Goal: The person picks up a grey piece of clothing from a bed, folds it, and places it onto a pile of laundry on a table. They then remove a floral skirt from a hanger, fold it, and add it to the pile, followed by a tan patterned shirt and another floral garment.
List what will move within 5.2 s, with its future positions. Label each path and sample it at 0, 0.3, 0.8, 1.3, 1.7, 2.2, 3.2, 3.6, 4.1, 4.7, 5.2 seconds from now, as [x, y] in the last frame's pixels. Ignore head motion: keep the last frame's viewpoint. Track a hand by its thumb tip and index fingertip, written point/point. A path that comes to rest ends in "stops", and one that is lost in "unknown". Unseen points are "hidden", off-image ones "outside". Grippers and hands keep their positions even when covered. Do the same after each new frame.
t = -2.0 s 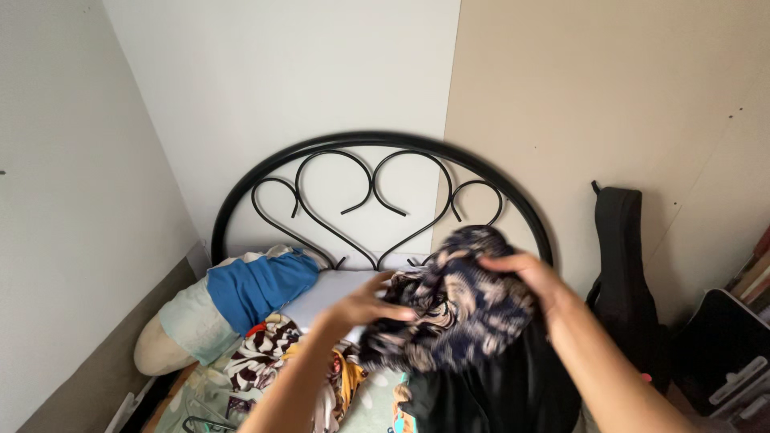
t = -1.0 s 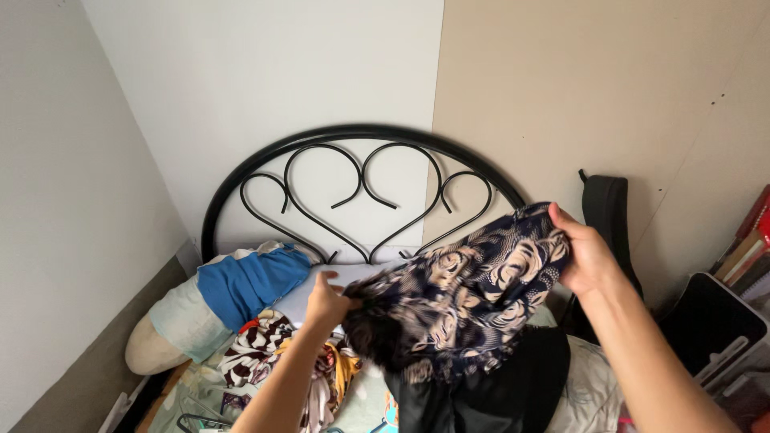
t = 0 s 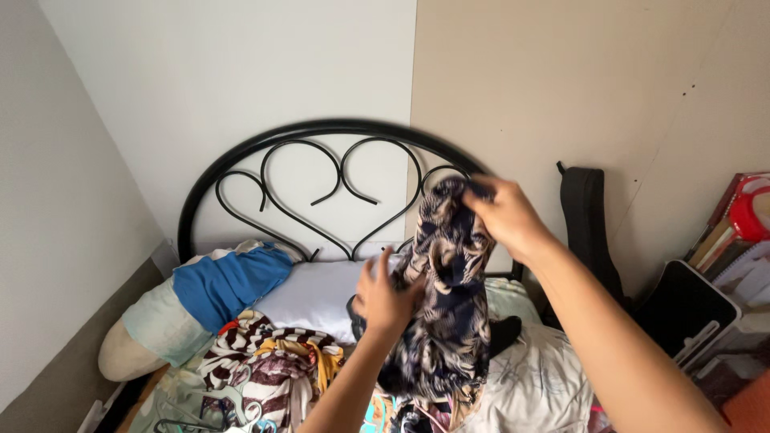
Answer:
navy floral pants: [445, 301] [506, 240] [457, 329] [489, 323] [444, 317] [475, 321] [457, 337] [455, 329] [461, 327] [478, 294] [458, 313]
left hand: [426, 281]/[390, 248] [381, 316]/[394, 320] [450, 234]/[463, 241] [429, 306]/[437, 295] [413, 243]/[439, 246] [351, 258]/[389, 272] [449, 236]/[466, 246] [422, 230]/[443, 245] [439, 215]/[467, 235] [376, 227]/[395, 230] [398, 224]/[415, 228]
right hand: [462, 195]/[453, 190] [615, 100]/[607, 98] [465, 322]/[464, 290] [492, 223]/[477, 214] [466, 298]/[462, 272] [611, 213]/[601, 210] [457, 325]/[453, 296] [502, 245]/[499, 253] [470, 291]/[454, 272] [575, 223]/[567, 211] [566, 249]/[574, 241]

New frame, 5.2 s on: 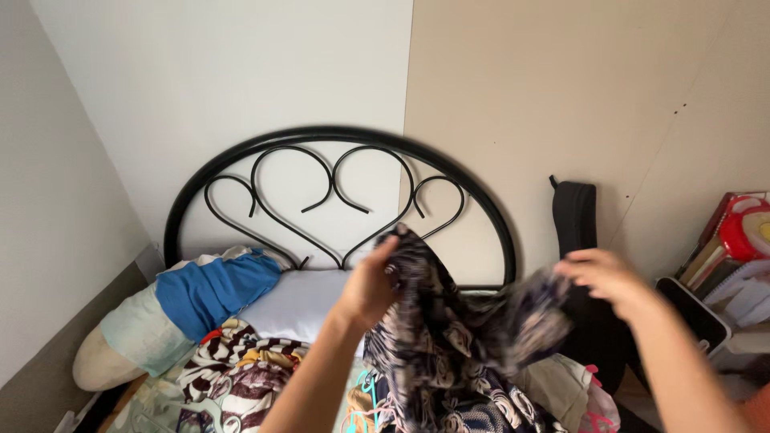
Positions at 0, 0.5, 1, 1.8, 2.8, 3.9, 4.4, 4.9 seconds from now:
navy floral pants: [451, 331] [464, 304] [478, 269] [466, 258] [337, 288] outside outside outside
left hand: [393, 239]/[410, 243] [447, 225]/[431, 195] [372, 194]/[363, 192] [421, 218]/[369, 188] [218, 257]/[194, 264] outside unknown
right hand: [562, 269]/[571, 261] [506, 283]/[507, 240] [595, 206]/[580, 194] [605, 206]/[583, 183] [407, 204]/[404, 199] outside outside outside

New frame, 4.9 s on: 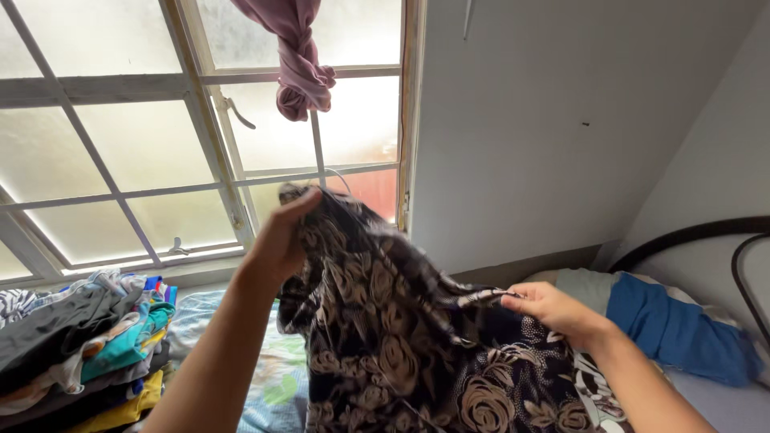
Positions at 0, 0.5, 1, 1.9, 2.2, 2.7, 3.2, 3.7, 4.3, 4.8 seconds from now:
navy floral pants: [403, 337] [432, 343] [455, 347] [445, 340] [451, 328] [450, 355] [453, 342] [505, 323] [490, 328] [486, 323]
left hand: [321, 195]/[332, 199] [435, 297]/[437, 288] [453, 308]/[449, 308] [456, 276]/[463, 276] [392, 249]/[403, 260] [477, 268]/[461, 299] [470, 264]/[471, 268] [414, 298]/[392, 296] [462, 248]/[461, 259] [492, 282]/[485, 228]
right hand: [508, 302]/[505, 313] [451, 289]/[456, 273] [498, 276]/[501, 269] [467, 346]/[450, 327] [601, 251]/[595, 258] [456, 308]/[447, 257] [460, 292]/[467, 257] [600, 227]/[600, 219] [526, 249]/[532, 252] [526, 262]/[523, 228]

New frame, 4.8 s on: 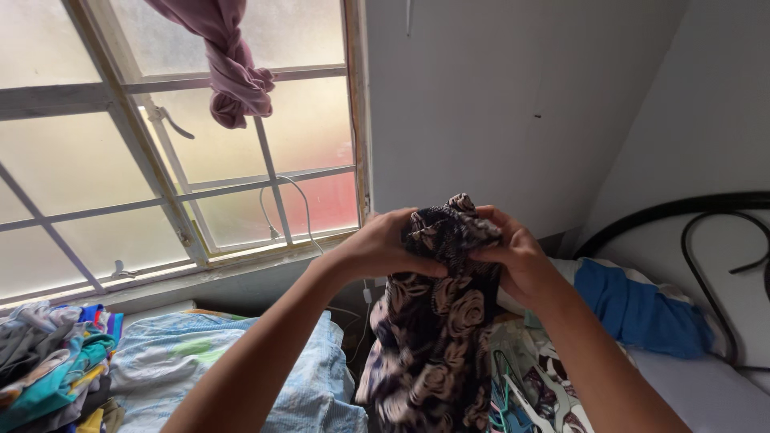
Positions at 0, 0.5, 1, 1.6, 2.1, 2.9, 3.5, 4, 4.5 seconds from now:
navy floral pants: [436, 319] [405, 304] [290, 279] [137, 333] [127, 297] [117, 275] [183, 320] [150, 293] [229, 353]
left hand: [438, 276]/[431, 221] [398, 235]/[398, 212] [185, 186]/[190, 178] [61, 274]/[63, 279] [144, 271]/[132, 249] [207, 331]/[154, 306] [176, 308]/[184, 288] [159, 231]/[185, 236] [200, 375]/[222, 354]
right hand: [470, 252]/[467, 218] [438, 304]/[428, 292] [391, 265]/[384, 271] [258, 299]/[266, 288] [147, 244]/[161, 211] [142, 192]/[159, 169] [310, 312]/[321, 298] [243, 262]/[239, 262] [301, 324]/[301, 317]

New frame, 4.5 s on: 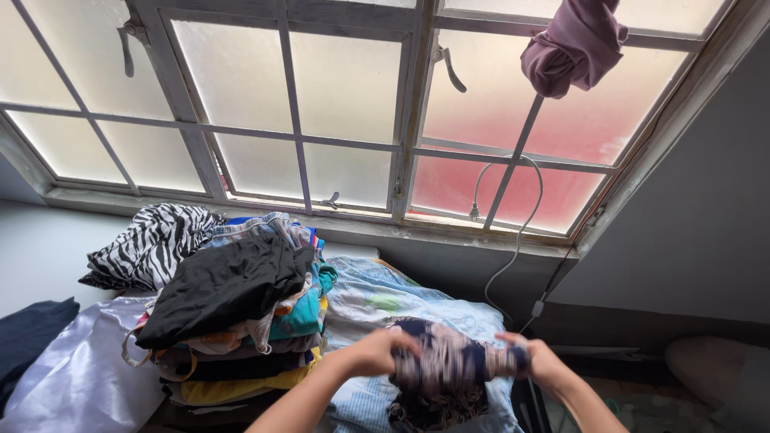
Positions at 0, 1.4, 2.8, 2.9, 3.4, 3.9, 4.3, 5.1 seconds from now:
navy floral pants: [448, 370] [209, 348] [103, 233] [104, 232] [23, 226] hidden hidden hidden
left hand: [401, 372]/[422, 355] [161, 381]/[182, 316] [125, 258]/[123, 274] [130, 262]/[95, 297] [207, 195]/[191, 154] outside unknown
right hand: [504, 353]/[498, 340] [343, 244]/[337, 253] [110, 246]/[137, 216] [111, 246]/[139, 218] [257, 230]/[303, 175] outside unknown

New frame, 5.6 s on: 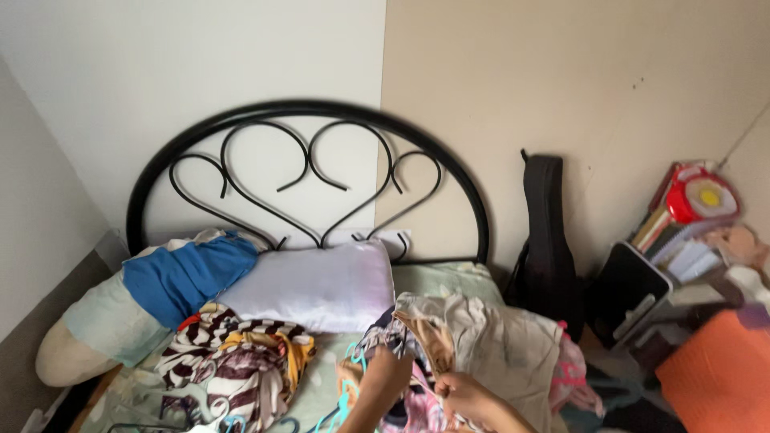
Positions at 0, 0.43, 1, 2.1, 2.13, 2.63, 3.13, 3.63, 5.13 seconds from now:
tan patterned shirt: [487, 351] [453, 312] [438, 324] [425, 332] [428, 335] [457, 335] [441, 344] [437, 351] [450, 296]
light pink hanger: hidden [426, 220] [459, 256] [466, 263] [470, 268] [490, 283] [378, 299] [264, 316] hidden
left hand: [415, 358]/[402, 358] [443, 256]/[443, 256] [419, 284]/[420, 273] [390, 277]/[395, 275] [391, 279]/[395, 277] [406, 306]/[406, 300] [337, 358]/[334, 350] [362, 365]/[366, 354] [383, 222]/[411, 219]
right hand: [445, 407]/[430, 390] [455, 307]/[446, 285] [509, 248]/[508, 244] [526, 277]/[505, 253] [537, 269]/[513, 245] [622, 221]/[570, 242] unknown

